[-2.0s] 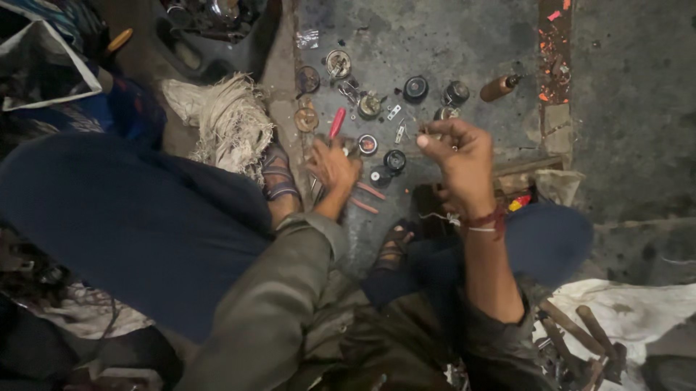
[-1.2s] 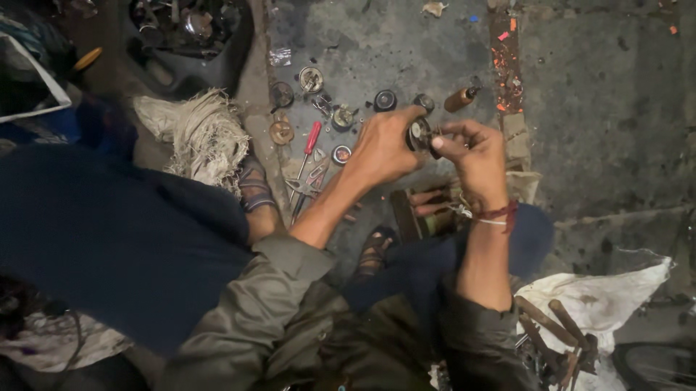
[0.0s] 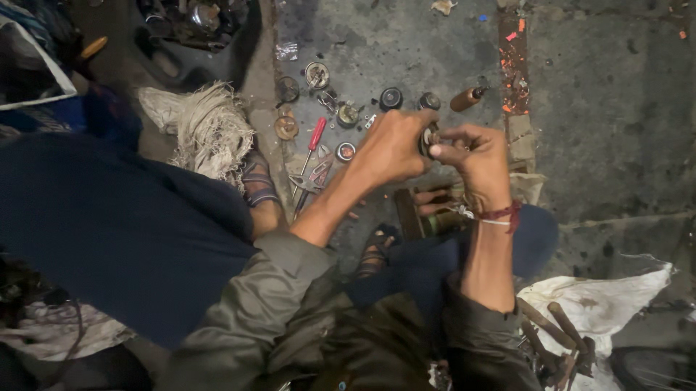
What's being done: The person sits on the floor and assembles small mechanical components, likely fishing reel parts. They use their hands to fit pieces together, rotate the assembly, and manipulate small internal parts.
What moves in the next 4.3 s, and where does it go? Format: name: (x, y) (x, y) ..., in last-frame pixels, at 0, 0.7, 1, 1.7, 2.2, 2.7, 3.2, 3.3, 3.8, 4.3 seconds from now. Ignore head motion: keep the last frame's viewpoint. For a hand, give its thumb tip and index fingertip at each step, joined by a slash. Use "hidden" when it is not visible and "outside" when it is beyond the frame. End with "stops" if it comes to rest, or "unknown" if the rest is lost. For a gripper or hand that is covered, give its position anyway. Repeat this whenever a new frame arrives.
round metal bell base with brown rotor and black lever: (430, 141) (424, 119) (423, 121) (424, 119) (424, 126) (422, 121) (423, 127) (424, 126) (411, 99) (405, 89)
left hand: (429, 154)/(435, 120) (422, 148)/(427, 95) (424, 151)/(429, 96) (425, 149)/(430, 93) (422, 158)/(433, 100) (425, 153)/(429, 94) (420, 157)/(431, 100) (421, 159)/(433, 101) (422, 122)/(411, 76) (412, 104)/(409, 69)
right hand: (432, 153)/(437, 135) (445, 142)/(449, 130) (449, 141)/(449, 130) (445, 143)/(452, 122) (450, 139)/(450, 122) (444, 144)/(451, 119) (452, 139)/(451, 120) (454, 138)/(453, 120) (486, 118)/(472, 114) (483, 118)/(474, 123)

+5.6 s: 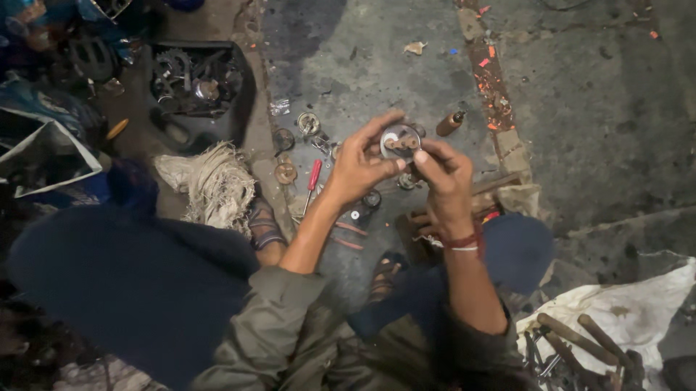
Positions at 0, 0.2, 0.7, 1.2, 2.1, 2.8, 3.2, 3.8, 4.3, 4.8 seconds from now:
round metal bell base with brown rotor and black lever: (400, 143) (400, 150) (404, 155) (421, 160) (438, 164) (423, 150) (399, 142) (412, 147) (410, 154) (414, 159)
left hand: (401, 166)/(401, 117) (396, 158)/(403, 122) (396, 160)/(407, 122) (408, 171)/(423, 125) (413, 184)/(429, 139) (413, 156)/(409, 126) (383, 143)/(395, 128) (404, 156)/(402, 133) (403, 164)/(400, 142) (402, 170)/(407, 135)
right hand: (421, 154)/(414, 143) (416, 157)/(412, 148) (411, 161)/(421, 145) (425, 168)/(440, 151) (433, 177)/(458, 160) (458, 153)/(453, 141) (436, 153)/(428, 144) (419, 162)/(417, 151) (413, 164)/(421, 163) (413, 169)/(427, 169)

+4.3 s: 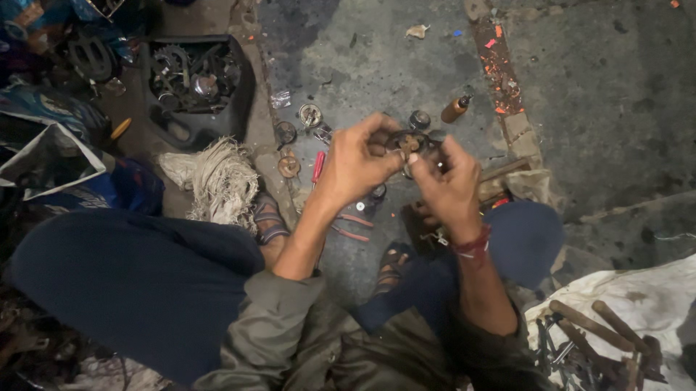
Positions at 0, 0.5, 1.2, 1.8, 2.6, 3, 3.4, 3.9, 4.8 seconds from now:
round metal bell base with brown rotor and black lever: (409, 144) (414, 150) (413, 155) (408, 155) (398, 154) (407, 164) stops
left hand: (401, 155)/(398, 133) (400, 162)/(404, 124) (401, 165)/(404, 133) (397, 162)/(402, 134) (393, 171)/(401, 133) (384, 150)/(405, 148) (378, 135)/(407, 149) stops
right hand: (412, 155)/(421, 153) (413, 160)/(429, 159) (410, 162)/(429, 167) (414, 165)/(411, 160) (418, 159)/(428, 164) (410, 173)/(417, 143) (407, 174)/(422, 146) (410, 177)/(422, 147) (412, 183)/(429, 146)

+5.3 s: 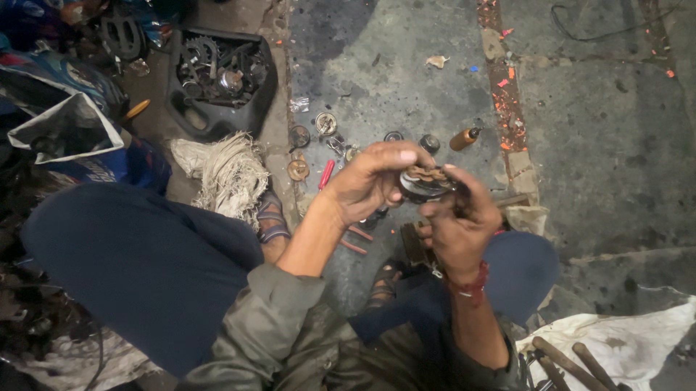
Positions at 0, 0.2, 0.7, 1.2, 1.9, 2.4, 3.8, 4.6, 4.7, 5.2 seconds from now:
round metal bell base with brown rotor and black lever: (425, 184) (424, 185) (440, 181) (446, 185) (454, 187) (456, 193) (445, 183) (443, 188) (443, 191) (417, 162)
left hand: (410, 160)/(425, 163) (412, 164)/(424, 165) (418, 159)/(438, 160) (422, 168)/(434, 168) (431, 176)/(449, 163) (430, 189)/(450, 180) (429, 156)/(444, 166) (437, 170)/(445, 168) (434, 171)/(442, 169) (412, 149)/(422, 143)
right hand: (435, 196)/(451, 167) (430, 199)/(447, 168) (442, 195)/(458, 168) (451, 205)/(468, 165) (459, 204)/(477, 169) (461, 206)/(474, 191) (441, 197)/(459, 173) (429, 192)/(447, 172) (427, 194)/(446, 173) (529, 184)/(521, 161)

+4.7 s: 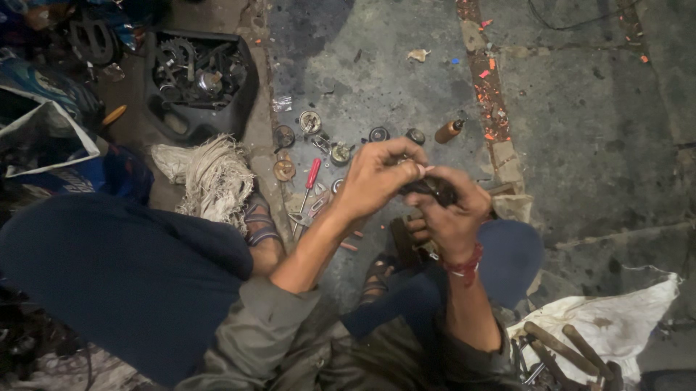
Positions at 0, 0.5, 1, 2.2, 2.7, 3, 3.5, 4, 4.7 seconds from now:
round metal bell base with brown rotor and black lever: (426, 187) (399, 159) (397, 155) (405, 171) (409, 175) (411, 176) stops
left hand: (416, 167)/(424, 164) (393, 146)/(403, 140) (404, 161)/(405, 141) (415, 193)/(416, 156) (417, 199)/(419, 162) (419, 200)/(419, 163) (421, 202)/(425, 163) stops
right hand: (411, 190)/(428, 169) (509, 176)/(500, 154) (454, 161)/(450, 164) (428, 174)/(428, 164) (430, 180)/(434, 163) (430, 181)/(435, 161) (429, 186)/(436, 173) (429, 181)/(435, 174) (436, 183)/(434, 172)

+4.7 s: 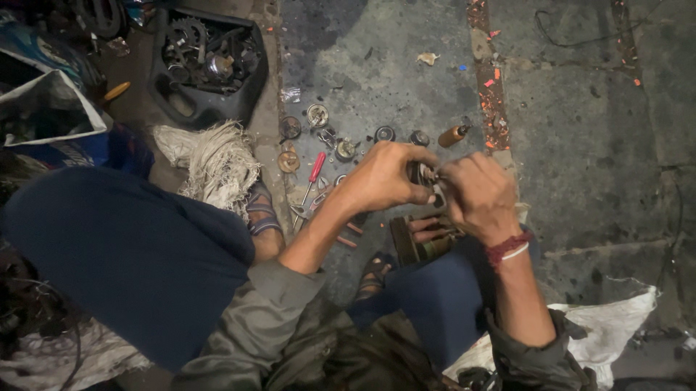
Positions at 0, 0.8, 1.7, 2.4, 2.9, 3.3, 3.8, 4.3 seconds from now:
round metal bell base with brown rotor and black lever: (423, 175) (424, 176) (431, 164) (438, 167) (438, 173) (435, 169) (440, 172) (438, 175)
left hand: (428, 201)/(436, 164) (429, 203)/(436, 166) (432, 182)/(442, 142) (434, 185)/(443, 147) (433, 189)/(445, 150) (433, 186)/(445, 148) (438, 190)/(448, 151) (438, 192)/(449, 153)
right hand: (444, 180)/(444, 169) (444, 185)/(441, 171) (453, 170)/(455, 159) (456, 172)/(456, 155) (455, 177)/(454, 163) (455, 176)/(455, 160) (456, 174)/(458, 157) (455, 178)/(458, 165)

